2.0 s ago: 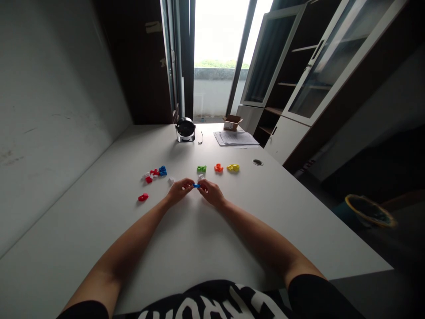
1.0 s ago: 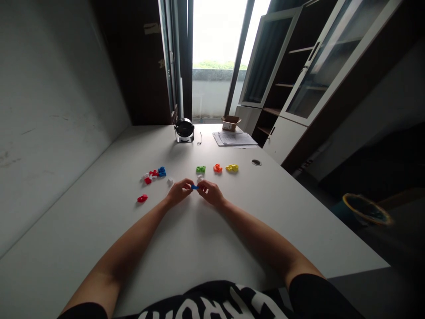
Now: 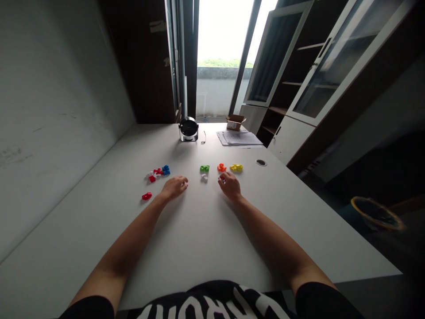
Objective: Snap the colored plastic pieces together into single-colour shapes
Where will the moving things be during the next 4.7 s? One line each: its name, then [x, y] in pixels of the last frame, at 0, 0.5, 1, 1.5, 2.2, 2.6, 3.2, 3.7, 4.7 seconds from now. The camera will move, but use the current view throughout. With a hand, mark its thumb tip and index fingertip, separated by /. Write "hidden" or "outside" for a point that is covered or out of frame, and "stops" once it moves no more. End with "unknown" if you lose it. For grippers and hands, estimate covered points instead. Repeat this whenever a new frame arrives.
red plastic piece: [147, 196] [147, 196] [170, 186] [193, 189] [198, 191] stops
left hand: [188, 185]/[188, 184] [152, 190]/[151, 186] [169, 192]/[173, 188] [190, 191]/[197, 179] [195, 192]/[203, 183] [195, 193]/[200, 186] [196, 190]/[196, 189] stops
right hand: [221, 178]/[221, 180] [212, 184]/[212, 186] [210, 185]/[210, 188] [201, 191]/[200, 191] stops

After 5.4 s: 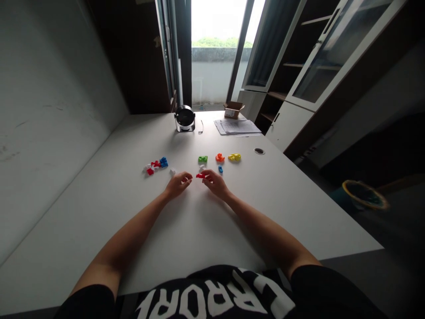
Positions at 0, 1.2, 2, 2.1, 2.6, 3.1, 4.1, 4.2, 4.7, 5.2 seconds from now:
left hand: [191, 180]/[192, 179] [192, 183]/[194, 183] [199, 179]/[200, 181] [200, 178]/[200, 180] [200, 179]/[201, 177] [199, 180]/[200, 178] stops

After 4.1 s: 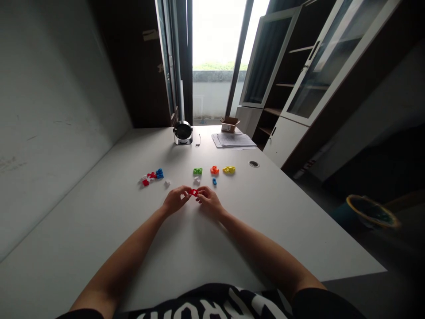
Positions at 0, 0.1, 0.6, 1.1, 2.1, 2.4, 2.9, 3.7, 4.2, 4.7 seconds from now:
red plastic piece: [194, 192] [193, 193] [192, 193] [193, 193] [228, 180] stops
left hand: [190, 195]/[192, 192] [190, 195]/[192, 193] [190, 193]/[192, 193] [190, 194]/[191, 192] [190, 196]/[191, 195] [177, 186]/[180, 186] [156, 182]/[156, 178] [149, 185]/[153, 178] [153, 182]/[150, 181] [154, 181]/[150, 178]
right hand: [197, 194]/[197, 193] [197, 195]/[197, 193] [196, 197]/[195, 192] [194, 195]/[195, 191] [227, 182]/[228, 181] [228, 180]/[228, 180] [227, 179]/[225, 179] [202, 197]/[200, 200] stops

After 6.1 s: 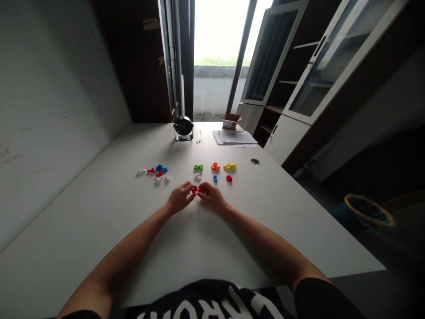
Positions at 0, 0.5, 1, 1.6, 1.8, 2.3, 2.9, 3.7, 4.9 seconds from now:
red plastic piece: [196, 191] [196, 191] [197, 189] [197, 189] [196, 188] [196, 189] [239, 175] [233, 177] [235, 176]
right hand: [198, 194]/[199, 190] [198, 193]/[199, 190] [199, 192]/[199, 188] [200, 192]/[199, 188] [199, 192]/[199, 188] [199, 192]/[199, 191] [235, 175]/[237, 176] [229, 178]/[231, 175] [232, 178]/[233, 174]

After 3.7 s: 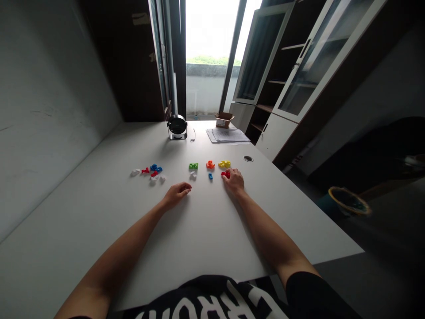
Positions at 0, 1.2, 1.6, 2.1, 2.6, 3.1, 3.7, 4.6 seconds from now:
left hand: [189, 191]/[192, 190] [190, 191]/[192, 190] [190, 191]/[192, 190] [186, 189]/[189, 188] [184, 187]/[186, 187] [165, 177]/[167, 174] [155, 169]/[154, 165] [158, 167]/[157, 165]
right hand: [224, 175]/[226, 172] [227, 176]/[227, 171] [227, 175]/[227, 171] [227, 176]/[226, 172] [227, 175]/[226, 172] [227, 174]/[227, 170] [198, 188]/[195, 187] [193, 196]/[190, 198]

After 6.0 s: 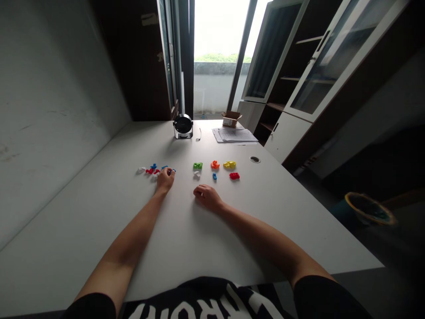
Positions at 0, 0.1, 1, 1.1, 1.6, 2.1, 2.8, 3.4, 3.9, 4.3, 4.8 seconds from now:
blue plastic piece: [171, 171] [174, 174] [189, 183] [190, 184] [193, 184] [194, 181] [194, 180] [193, 182] stops
left hand: [174, 172]/[173, 172] [175, 173]/[174, 173] [191, 187]/[190, 184] [190, 187]/[190, 183] [191, 186]/[192, 183] [191, 182]/[193, 181] [193, 183]/[193, 178] [191, 181]/[193, 181] stops
right hand: [197, 194]/[195, 197] [197, 193]/[195, 195] [199, 185]/[196, 186] [199, 185]/[197, 186] [197, 184]/[197, 183] [197, 184]/[196, 182] [197, 185]/[195, 180] [196, 186]/[195, 181] stops

